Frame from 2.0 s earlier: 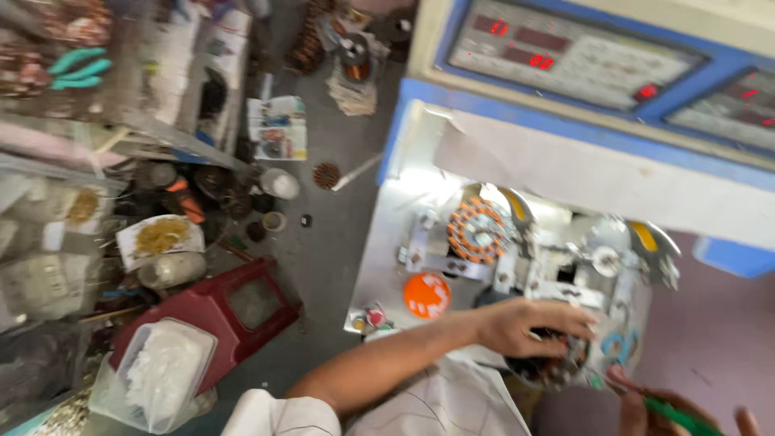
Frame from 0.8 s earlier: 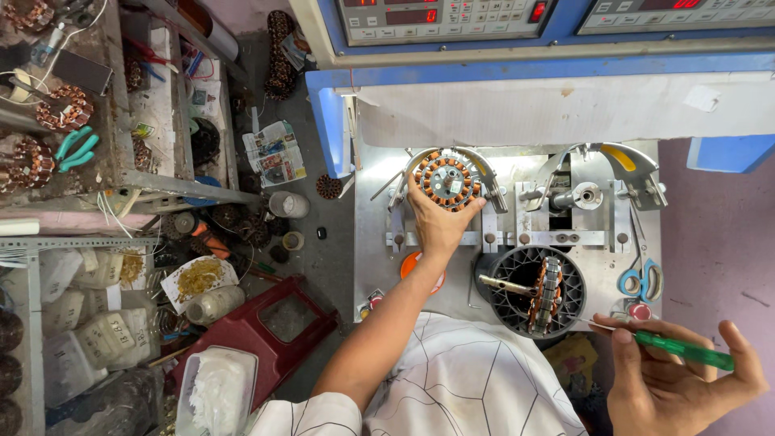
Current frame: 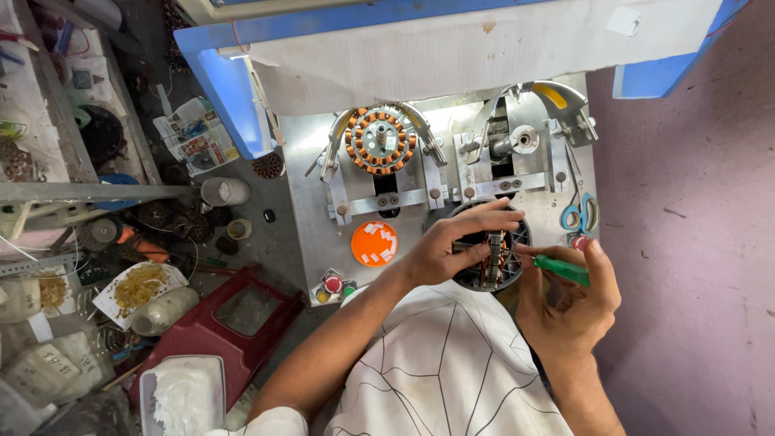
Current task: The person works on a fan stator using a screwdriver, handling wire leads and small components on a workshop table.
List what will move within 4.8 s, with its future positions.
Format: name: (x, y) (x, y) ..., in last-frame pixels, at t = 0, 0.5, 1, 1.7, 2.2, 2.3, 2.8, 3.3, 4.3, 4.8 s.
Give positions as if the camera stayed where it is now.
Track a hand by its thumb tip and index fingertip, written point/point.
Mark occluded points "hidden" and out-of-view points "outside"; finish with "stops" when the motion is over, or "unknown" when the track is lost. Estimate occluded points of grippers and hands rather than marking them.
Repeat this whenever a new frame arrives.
green-handled screwdriver: (552, 265) (575, 231) (530, 269) (564, 286) (549, 319) (533, 320) (532, 310) (541, 326) (532, 298) (535, 277)
small white insulation strip: hidden hidden hidden hidden (426, 245) (468, 275) (503, 301) (505, 300) (507, 262) (509, 250)
left hand: (492, 250)/(513, 223) (490, 249)/(507, 230) (491, 248)/(509, 228) (385, 240)/(382, 233) (422, 251)/(420, 245) (456, 275)/(453, 266) (498, 300)/(498, 291) (497, 302)/(496, 291) (491, 265)/(512, 241) (493, 258)/(514, 239)
right hand: (525, 256)/(587, 243) (544, 233)/(593, 203) (522, 265)/(533, 250) (547, 272)/(568, 249) (521, 300)/(521, 282) (501, 303)/(507, 282) (509, 297)/(513, 289) (504, 305)/(515, 293) (508, 266)/(518, 264) (508, 270)/(515, 255)

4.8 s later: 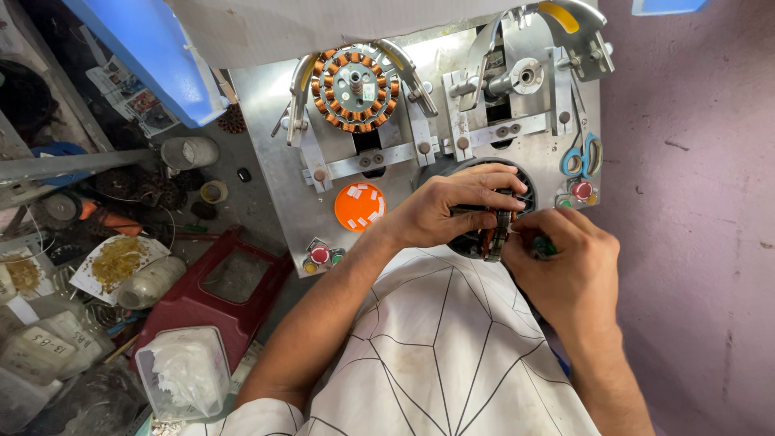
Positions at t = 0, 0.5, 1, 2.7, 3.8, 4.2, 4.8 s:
green-handled screwdriver: (542, 246) (571, 229) (557, 214) hidden (591, 253) (579, 247) (598, 249)
copper-wound fan stator with long shaft: (498, 226) (499, 224) (500, 220) (526, 185) (505, 223) stops
left hand: (495, 226)/(519, 204) (491, 239)/(514, 198) (489, 250)/(515, 198) (524, 210)/(534, 174) (487, 241)/(518, 189) (487, 238)/(515, 189) (507, 270)/(533, 193)
right hand: (512, 239)/(520, 222) (523, 229)/(522, 221) (512, 222)/(516, 215) (549, 162)/(574, 151) (548, 242)/(636, 241) (542, 238)/(616, 235) (562, 239)/(649, 240)

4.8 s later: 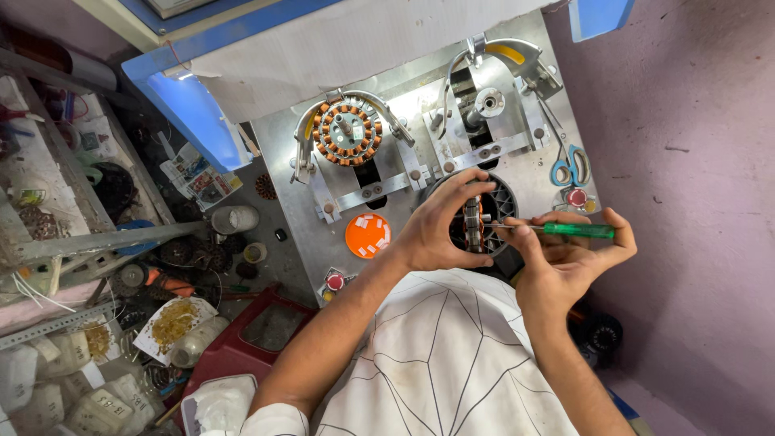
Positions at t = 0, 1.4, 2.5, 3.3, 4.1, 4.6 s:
green-handled screwdriver: (558, 229) (551, 227) (563, 218) (573, 226) (558, 202) (582, 213)
copper-wound fan stator with long shaft: (473, 223) (474, 221) (473, 216) (491, 223) (491, 213) (489, 211)
left hand: (486, 263)/(489, 187) (482, 254)/(486, 188) (487, 258)/(485, 178) (507, 258)/(499, 173) (510, 249)/(504, 167) (506, 250)/(493, 162)
right hand: (526, 225)/(599, 213) (518, 225)/(592, 214) (529, 216)/(605, 201) (537, 221)/(619, 212) (528, 204)/(591, 180) (547, 213)/(623, 197)

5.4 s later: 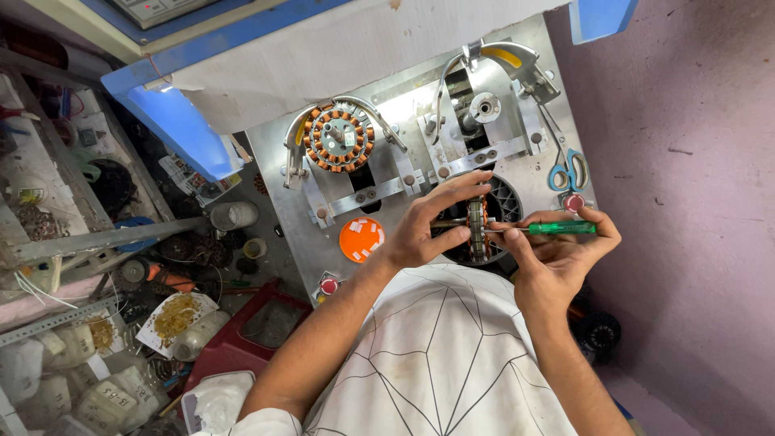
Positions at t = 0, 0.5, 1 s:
left hand: (471, 237)/(486, 186) (490, 266)/(485, 184) (472, 241)/(486, 191)
right hand: (516, 229)/(579, 210) (525, 229)/(600, 217) (520, 225)/(589, 208)

